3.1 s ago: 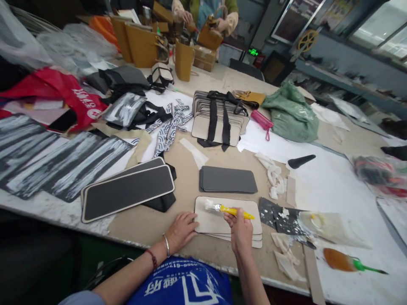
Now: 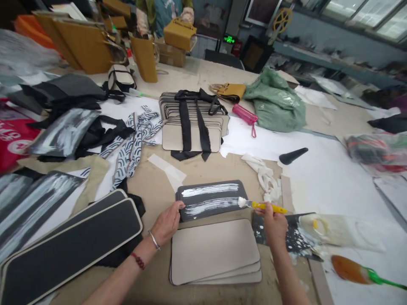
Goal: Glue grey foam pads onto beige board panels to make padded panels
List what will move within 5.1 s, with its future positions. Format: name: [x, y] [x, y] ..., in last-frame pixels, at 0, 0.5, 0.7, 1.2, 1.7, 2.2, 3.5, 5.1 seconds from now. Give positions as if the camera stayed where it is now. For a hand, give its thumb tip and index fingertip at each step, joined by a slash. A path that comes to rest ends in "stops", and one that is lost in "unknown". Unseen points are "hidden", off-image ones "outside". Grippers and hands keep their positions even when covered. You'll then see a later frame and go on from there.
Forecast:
yellow-handled glue brush: [261, 206] [241, 204] [243, 196] [203, 193] [264, 197] [236, 216] [215, 211] [237, 205]
left hand: [177, 213]/[184, 206] [182, 220]/[188, 215] [183, 219]/[186, 210] [183, 219]/[185, 209] [183, 219]/[185, 210] [180, 215]/[183, 204] [181, 196]/[182, 194] [183, 200]/[186, 198]
right hand: [267, 202]/[260, 206] [242, 205]/[239, 198] [239, 198]/[238, 192] [211, 190]/[208, 191] [271, 195]/[266, 196] [235, 220]/[233, 212] [222, 209]/[217, 208] [242, 204]/[238, 204]

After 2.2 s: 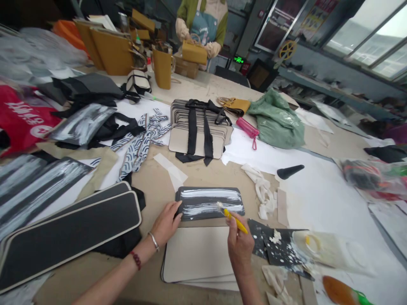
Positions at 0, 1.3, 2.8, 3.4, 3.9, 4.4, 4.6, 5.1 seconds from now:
yellow-handled glue brush: [232, 218] [212, 212] [233, 209] [262, 213] [331, 273] [336, 259] [317, 248] [311, 245]
grey foam pad: [211, 203] [211, 203] [210, 204] [207, 204] [207, 205] [214, 213] [217, 217] [217, 227]
left hand: [178, 213]/[182, 203] [181, 195]/[182, 194] [183, 198]/[185, 198] [181, 199]/[182, 195] [183, 201]/[179, 196] unknown
right hand: [231, 221]/[229, 215] [219, 211]/[214, 210] [239, 208]/[235, 209] [266, 211]/[260, 211] [341, 275]/[326, 268] [342, 260]/[333, 255] [318, 251]/[312, 244] [307, 250]/[294, 261]

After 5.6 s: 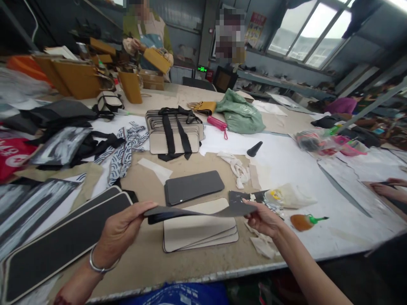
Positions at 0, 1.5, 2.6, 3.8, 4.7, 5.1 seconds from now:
grey foam pad: [200, 212] [200, 221] [201, 220] [199, 221] [200, 220] [203, 219]
left hand: [147, 214]/[155, 206] [164, 241]/[173, 235] [166, 238]/[174, 234] [175, 239]/[174, 234] [175, 238]/[177, 227] [171, 234]/[173, 224]
right hand: [243, 202]/[245, 207] [229, 206]/[231, 210] [229, 207]/[230, 210] [229, 208]/[229, 209] [208, 218]/[210, 203] [228, 210]/[230, 205]

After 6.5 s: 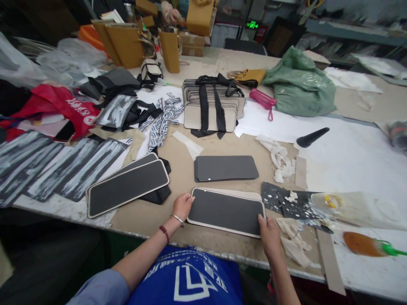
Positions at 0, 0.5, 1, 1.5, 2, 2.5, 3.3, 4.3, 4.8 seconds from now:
left hand: [194, 198]/[192, 204] [200, 200]/[203, 193] [199, 201]/[202, 195] [194, 207]/[196, 207] [187, 202]/[188, 202] [192, 204]/[187, 202] [192, 205]/[187, 201] [219, 209]/[219, 191] [218, 211]/[219, 191]
right hand: [259, 216]/[259, 221] [259, 218]/[258, 220] [261, 217]/[258, 221] [262, 212]/[259, 213] [264, 215]/[267, 211] [258, 217]/[260, 216] [257, 217]/[260, 216] [230, 203]/[237, 188] [235, 202]/[241, 188]

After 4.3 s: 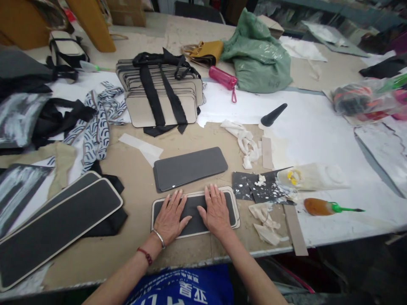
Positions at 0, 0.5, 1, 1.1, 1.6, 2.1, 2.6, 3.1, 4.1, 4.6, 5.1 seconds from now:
grey foam pad: [194, 213] [199, 217] [199, 214] [199, 214] [195, 213] [190, 215] [188, 217] [189, 219] [190, 221] [131, 210] [88, 214]
beige board panel: [194, 213] [199, 218] [199, 215] [199, 215] [195, 214] [190, 216] [188, 218] [189, 219] [190, 222] [132, 211] [89, 214]
left hand: [189, 216]/[187, 197] [189, 219]/[187, 196] [158, 214]/[155, 202] [155, 216]/[154, 206] [153, 218]/[151, 215] [143, 219]/[146, 219] [144, 218]/[146, 218] [136, 225]/[146, 219] [139, 231]/[146, 219] [20, 255]/[40, 238] outside
right hand: [200, 206]/[205, 189] [206, 204]/[210, 186] [228, 205]/[229, 197] [231, 209]/[231, 202] [231, 208]/[230, 205] [222, 212]/[224, 218] [222, 216]/[224, 220] [222, 218]/[224, 222] [223, 222]/[225, 225] [154, 202]/[163, 203] [126, 192]/[130, 195]

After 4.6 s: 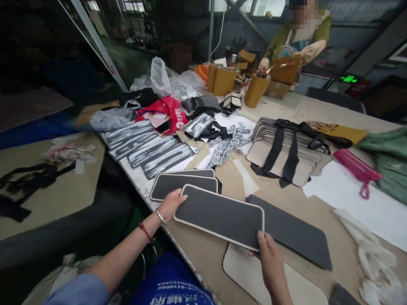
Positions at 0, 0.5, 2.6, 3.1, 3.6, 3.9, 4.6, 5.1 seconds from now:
yellow-handled glue brush: outside outside outside outside outside [307, 231] [340, 250] [323, 245]
grey foam pad: [219, 217] [188, 189] [192, 190] stops
beige board panel: [219, 218] [188, 190] [192, 191] stops
left hand: [191, 197]/[192, 193] [166, 179]/[163, 171] [255, 228]/[249, 215] [254, 225]/[250, 215] [252, 223]/[254, 216] [251, 224]/[257, 220] [252, 222]/[257, 219] [250, 213]/[256, 210]
right hand: [260, 235]/[257, 241] [233, 204]/[232, 208] outside unknown

